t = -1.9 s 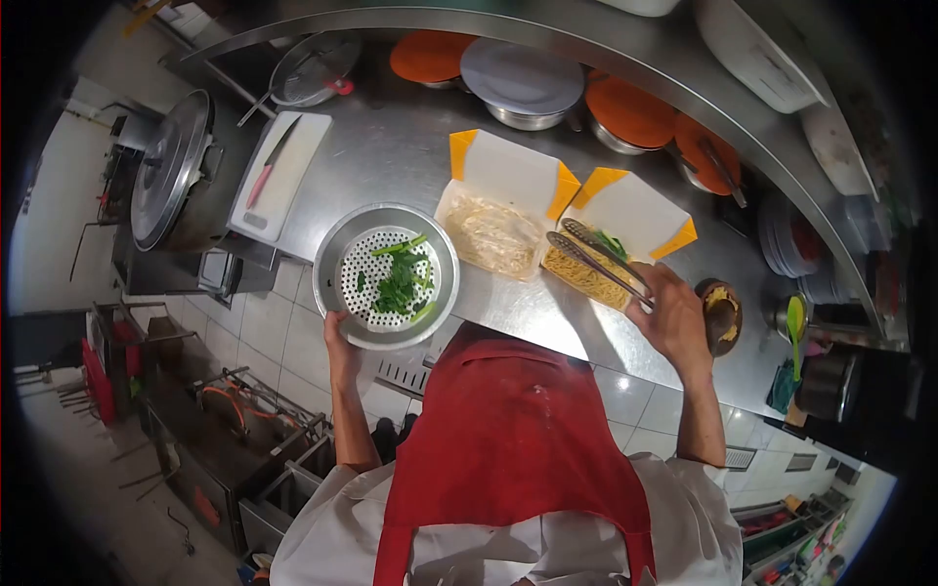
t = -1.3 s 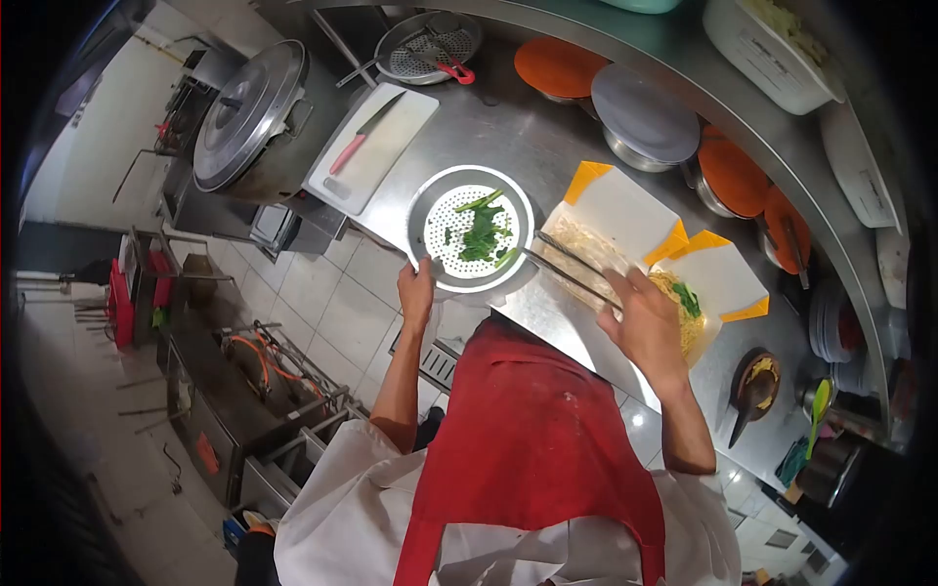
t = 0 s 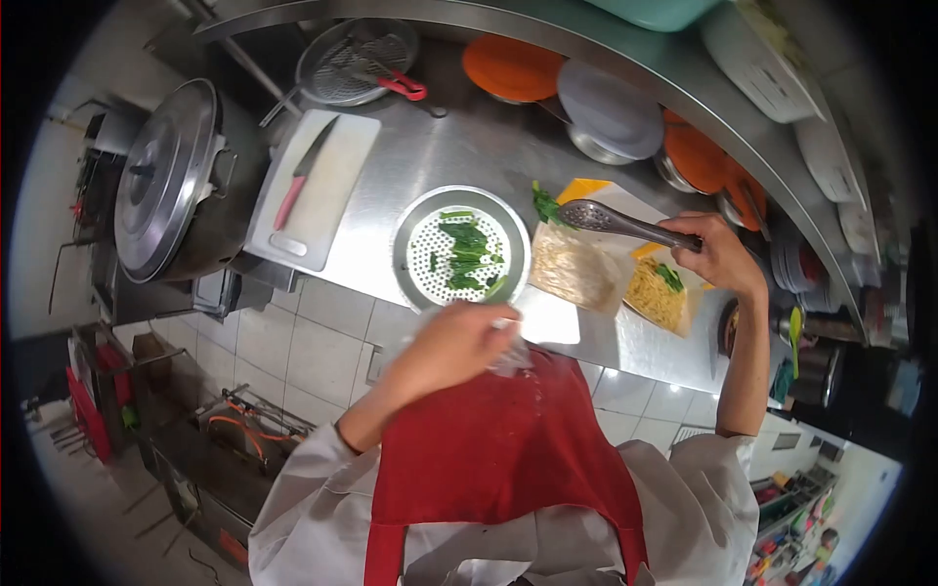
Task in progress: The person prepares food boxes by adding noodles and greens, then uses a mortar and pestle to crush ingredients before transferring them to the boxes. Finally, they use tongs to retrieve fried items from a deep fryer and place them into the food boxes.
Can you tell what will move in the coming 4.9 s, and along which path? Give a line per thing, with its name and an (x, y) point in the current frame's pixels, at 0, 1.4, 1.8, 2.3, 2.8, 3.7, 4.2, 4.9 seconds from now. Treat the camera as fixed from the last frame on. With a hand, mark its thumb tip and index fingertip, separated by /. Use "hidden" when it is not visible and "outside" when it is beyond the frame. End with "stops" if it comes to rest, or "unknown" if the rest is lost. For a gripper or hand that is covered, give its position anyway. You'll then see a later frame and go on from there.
perforated steel tongs: (627, 226) (719, 266) (664, 266) (636, 263) (638, 247) (618, 207) (647, 263) (716, 281)
small bunch of cooked greens: (547, 204) (649, 241) (604, 250) (590, 247) stops
small bunch of cooked greens: hidden hidden hidden hidden hidden (549, 206) (610, 256) (610, 257)
clear plastic sheet: (510, 355) (587, 323) (571, 332) (574, 331) (588, 335) (593, 335) (603, 339) (581, 357)
left hand: (507, 325)/(512, 314) (584, 298)/(579, 303) (563, 314)/(557, 322) (567, 318)/(561, 326) (578, 320)/(572, 325) (583, 326)/(578, 332) (597, 326)/(592, 328) (629, 306)/(622, 302)
right hand: (681, 254)/(663, 229) (750, 294)/(740, 271) (692, 287)/(687, 268) (667, 286)/(665, 266) (670, 275)/(663, 243) (655, 234)/(652, 209) (676, 281)/(673, 269) (746, 317)/(744, 289)

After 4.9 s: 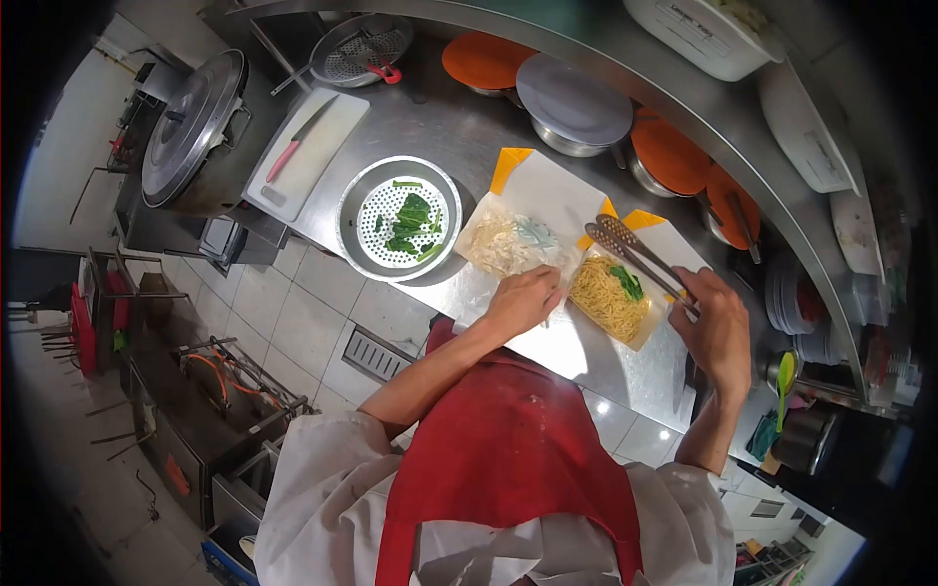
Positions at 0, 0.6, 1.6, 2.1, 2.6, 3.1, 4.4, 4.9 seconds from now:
round metal colander with greens: (399, 218) (399, 218) (233, 428) outside outside hidden hidden hidden
perforated steel tongs: (642, 259) (585, 278) (237, 398) (275, 548) outside hidden hidden hidden
clear plastic sheet: (487, 330) (470, 344) (285, 454) (334, 529) (323, 508) (292, 521) (615, 305) (630, 302)
left hand: (556, 291)/(552, 287) (464, 308)/(452, 312) (256, 461)/(272, 457) (337, 544)/(344, 532) (346, 527)/(342, 525) (311, 533)/(314, 535) (599, 251)/(601, 243) (614, 299)/(624, 282)
right hand: (681, 309)/(682, 274) (614, 317)/(621, 290) (221, 390)/(219, 386) (235, 569)/(242, 568) outside outside (656, 329)/(655, 331) (659, 313)/(663, 321)

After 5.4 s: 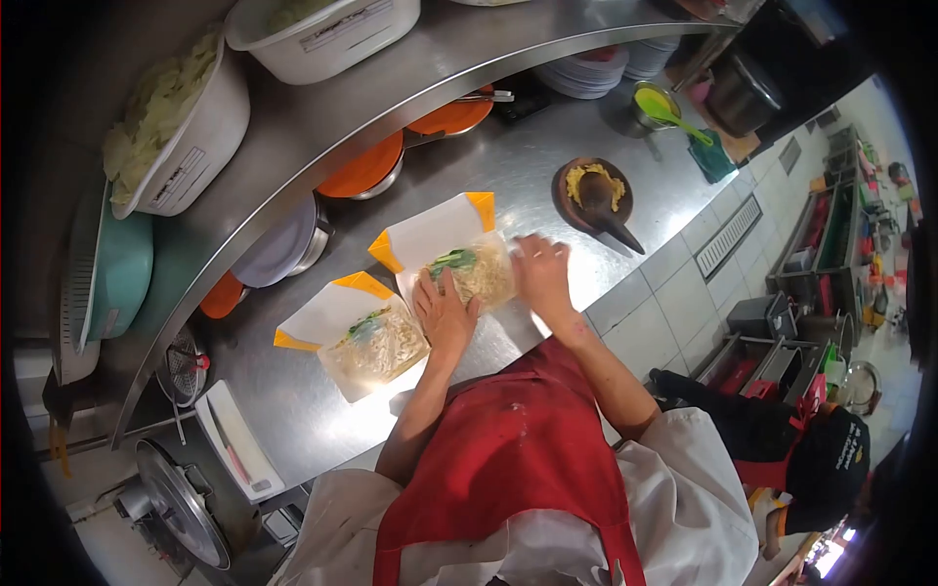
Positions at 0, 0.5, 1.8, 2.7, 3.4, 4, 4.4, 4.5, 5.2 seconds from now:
round brown mortar: (592, 195) (591, 195) (464, 307) (470, 309) (472, 309) (473, 319) (478, 330) (475, 335) (433, 369)
dark stone pestle: (604, 209) (626, 190) (485, 319) (474, 307) (482, 287) (465, 310) (486, 294) (501, 276) (491, 280)
crushed yellow fried food: (591, 182) (586, 190) (455, 294) (450, 287) (446, 288) (459, 281) stops
left hand: (472, 299)/(446, 269) (588, 218)/(574, 212) (437, 333)/(423, 319) (443, 335)/(427, 326) (444, 333)/(432, 325) (447, 338)/(435, 330) (445, 356)/(435, 350) (441, 360)/(431, 355) (406, 405)/(388, 392)
right hand: (520, 262)/(517, 244) (638, 207)/(645, 182) (518, 338)/(487, 310) (513, 327)/(480, 301) (522, 304)/(488, 285) (498, 325)/(464, 304) (523, 311)/(489, 283) (529, 293)/(499, 262) (518, 287)/(500, 259)

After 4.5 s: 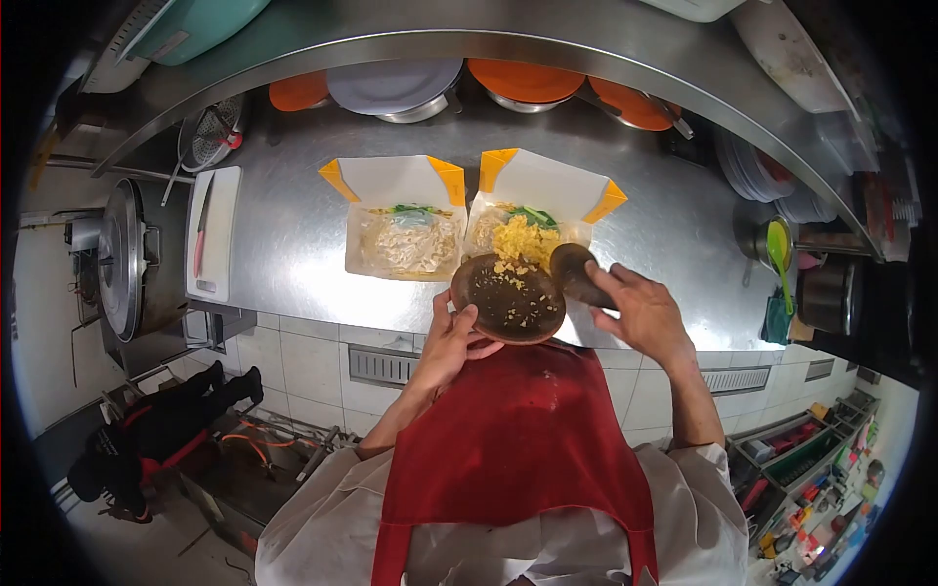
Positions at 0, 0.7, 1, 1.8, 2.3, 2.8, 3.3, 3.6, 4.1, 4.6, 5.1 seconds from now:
round brown mortar: (507, 299) (449, 302) (505, 299) (616, 367) (532, 348) (291, 242) (271, 234) stops
dark stone pestle: (580, 275) (566, 269) (606, 295) (606, 449) (565, 405) (301, 285) (267, 254) stops
red-handled metal tongs: (226, 130) (226, 130) (226, 130) (226, 130) (226, 130) (226, 130) (226, 130) (220, 132) (133, 197) (96, 331) (114, 346)
left hand: (472, 304)/(462, 289) (409, 321)/(398, 293) (455, 308)/(454, 272) (602, 359)/(616, 337) (477, 362)/(472, 326) (264, 279)/(253, 268) (235, 347)/(238, 334) (240, 397)/(243, 395) (218, 368)/(226, 370) (227, 393)/(233, 391) (253, 421)/(259, 420)
right hand: (595, 311)/(593, 265) (586, 296)/(590, 260) (628, 323)/(629, 318) (604, 473)/(602, 465) (561, 435)/(573, 414) (272, 273)/(293, 247) (153, 267)/(154, 243) (235, 148)/(247, 134) (117, 192)/(131, 175) (88, 330)/(93, 322) (106, 345)/(110, 339)

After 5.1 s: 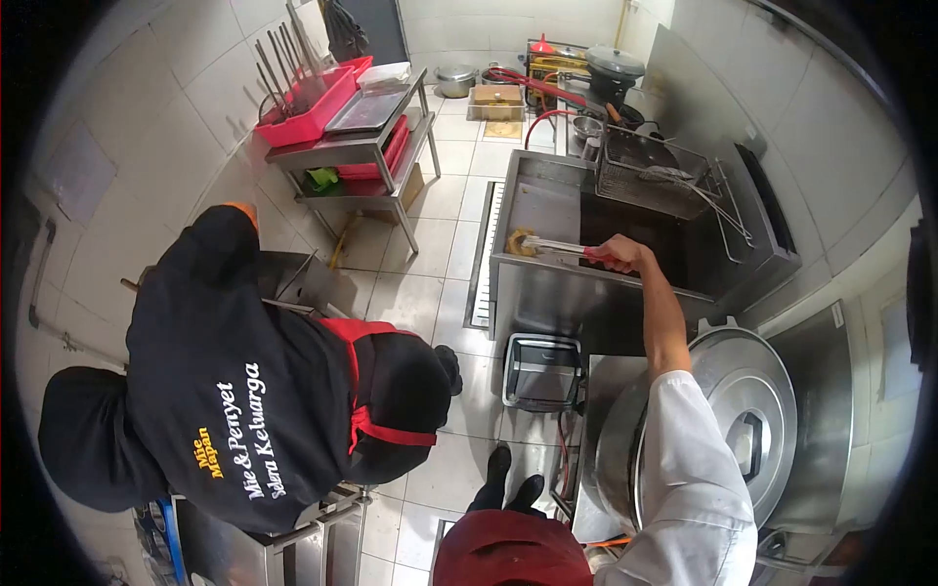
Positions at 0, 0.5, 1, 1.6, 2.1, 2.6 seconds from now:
red-handled metal tongs: (569, 249) (659, 251) outside hidden outside hidden
golden battered fried piece: (522, 243) (590, 203) outside outside outside outside
left hand: (435, 538)/(436, 541) (448, 504)/(446, 506) (492, 509)/(487, 505) outside outside outside
right hand: (587, 249)/(594, 264) (702, 275)/(691, 290) unknown

